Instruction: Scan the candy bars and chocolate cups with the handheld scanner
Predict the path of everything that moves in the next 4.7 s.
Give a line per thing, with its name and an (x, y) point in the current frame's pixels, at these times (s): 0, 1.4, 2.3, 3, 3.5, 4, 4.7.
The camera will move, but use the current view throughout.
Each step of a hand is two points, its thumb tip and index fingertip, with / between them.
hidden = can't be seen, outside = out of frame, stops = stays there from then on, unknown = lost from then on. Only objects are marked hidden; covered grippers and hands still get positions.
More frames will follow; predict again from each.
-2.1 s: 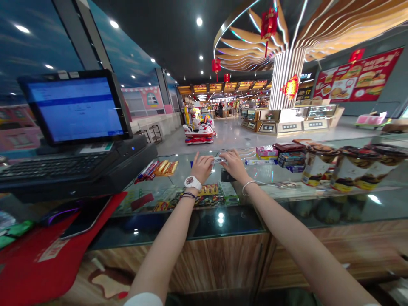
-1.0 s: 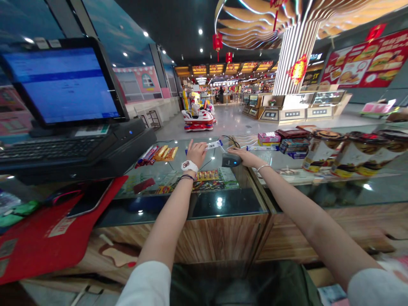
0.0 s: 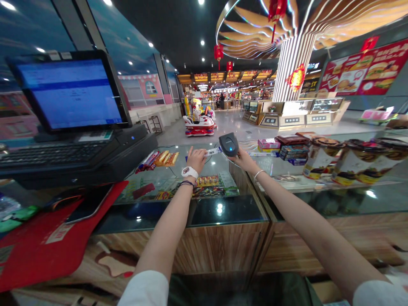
black handheld barcode scanner: (229, 145) (220, 150) (220, 148) (226, 163) (230, 166) stops
white and blue candy bar: (208, 153) (202, 153) (203, 152) (206, 152) (208, 152) (209, 153) (220, 153)
left hand: (205, 157)/(208, 155) (199, 157)/(203, 154) (200, 157)/(203, 153) (202, 157)/(206, 154) (205, 157)/(208, 154) (206, 157)/(210, 154) (217, 157)/(220, 155)
right hand: (228, 157)/(228, 150) (220, 157)/(229, 162) (223, 156)/(225, 156) (232, 164)/(222, 158) (237, 166)/(226, 162) (241, 163)/(229, 160) (231, 156)/(228, 156)

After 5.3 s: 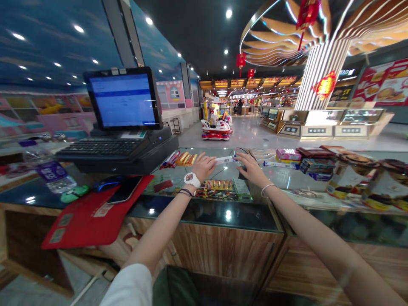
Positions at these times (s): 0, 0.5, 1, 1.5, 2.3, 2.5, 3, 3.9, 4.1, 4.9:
white and blue candy bar: (221, 160) (186, 157) (175, 157) (174, 157) (176, 159) (176, 159) (175, 157) (172, 155) stops
left hand: (215, 165)/(218, 164) (183, 163)/(184, 162) (174, 162)/(173, 162) (174, 161)/(173, 162) (175, 159)/(177, 162) (176, 159)/(177, 155) (184, 159)/(184, 151) (261, 172)/(264, 162) (275, 173)/(278, 163) (275, 165)/(275, 157)
right hand: (238, 167)/(233, 160) (201, 174)/(192, 160) (184, 172)/(179, 158) (183, 171)/(181, 159) (183, 171)/(181, 160) (182, 171)/(181, 160) (192, 170)/(186, 157) (274, 175)/(271, 159) (282, 174)/(279, 158) (285, 168)/(284, 155)

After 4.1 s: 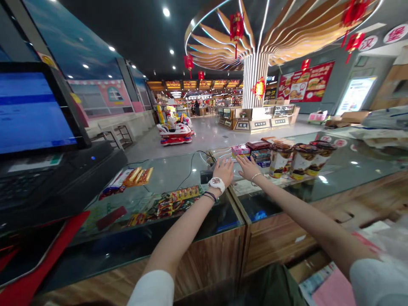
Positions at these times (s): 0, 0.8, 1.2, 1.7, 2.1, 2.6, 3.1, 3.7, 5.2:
white and blue candy bar: (235, 161) (235, 161) (235, 161) (239, 158) (239, 157) (225, 159) (200, 164) (202, 166) (200, 171)
left hand: (233, 172)/(234, 163) (233, 164)/(232, 157) (233, 163)/(234, 159) (232, 161)/(234, 161) (231, 160)/(234, 158) (214, 163)/(218, 158) (191, 169)/(195, 162) (188, 171)/(196, 161) (198, 173)/(199, 168)
right hand: (240, 172)/(235, 158) (242, 165)/(239, 154) (241, 166)/(239, 160) (242, 165)/(238, 155) (240, 161)/(236, 155) (228, 163)/(225, 157) (207, 165)/(203, 160) (210, 168)/(207, 162) (209, 170)/(205, 166)

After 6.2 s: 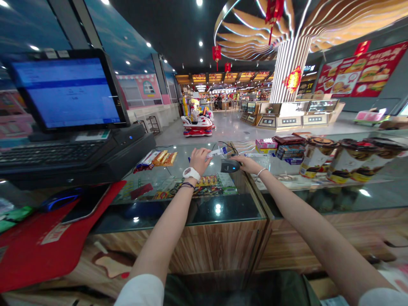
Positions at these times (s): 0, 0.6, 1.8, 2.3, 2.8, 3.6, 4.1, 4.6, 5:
black handheld barcode scanner: (231, 166) (227, 166) (222, 156) (222, 155) (219, 159) (228, 169) stops
white and blue candy bar: (214, 153) (209, 152) (204, 153) (204, 153) (203, 155) (211, 153) (212, 153) (215, 153) (220, 155)
left hand: (211, 157)/(212, 153) (207, 157)/(208, 152) (203, 157)/(204, 153) (203, 157)/(204, 153) (202, 157)/(204, 153) (208, 157)/(209, 153) (210, 157)/(212, 153) (212, 158)/(213, 153) (218, 159)/(220, 154)
right hand: (239, 167)/(227, 161) (234, 169)/(224, 163) (224, 164)/(230, 166) (224, 164)/(230, 167) (223, 170)/(222, 164) (237, 168)/(224, 165) (237, 168)/(224, 165) (236, 161)/(229, 158) (230, 158)/(228, 155)

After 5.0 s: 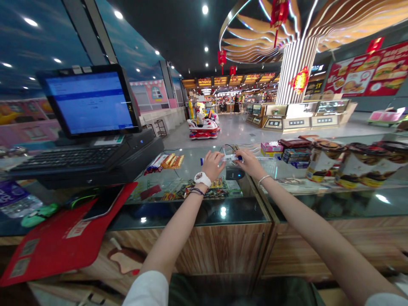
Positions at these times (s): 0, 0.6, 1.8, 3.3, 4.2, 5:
white and blue candy bar: (225, 158) (201, 163) (160, 161) hidden (157, 159) (157, 159)
left hand: (224, 162)/(225, 157) (194, 169)/(197, 166) (156, 168)/(156, 166) (165, 165)/(166, 159) (233, 173)/(233, 161) (264, 165)/(263, 156)
right hand: (235, 161)/(233, 158) (213, 165)/(209, 163) (167, 175)/(163, 163) (174, 174)/(170, 160) (239, 177)/(234, 159) (270, 160)/(267, 147)

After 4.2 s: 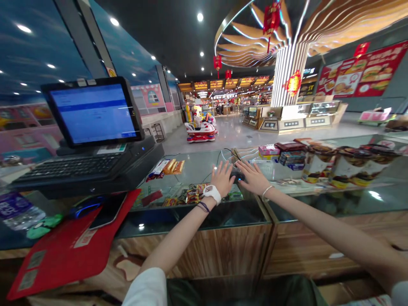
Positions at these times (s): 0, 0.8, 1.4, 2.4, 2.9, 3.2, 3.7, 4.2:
white and blue candy bar: hidden hidden hidden (267, 159) (267, 156) (257, 152) (234, 155) (222, 158)
left hand: (234, 176)/(234, 165) (263, 168)/(262, 159) (266, 163)/(262, 156) (264, 169)/(263, 163) (263, 157)/(265, 158) (256, 157)/(259, 158) (231, 158)/(236, 155) (218, 162)/(222, 159)
right hand: (240, 180)/(234, 164) (269, 163)/(265, 150) (268, 164)/(267, 154) (272, 164)/(267, 159) (267, 159)/(264, 155) (259, 159)/(256, 155) (235, 158)/(233, 154) (227, 162)/(223, 156)

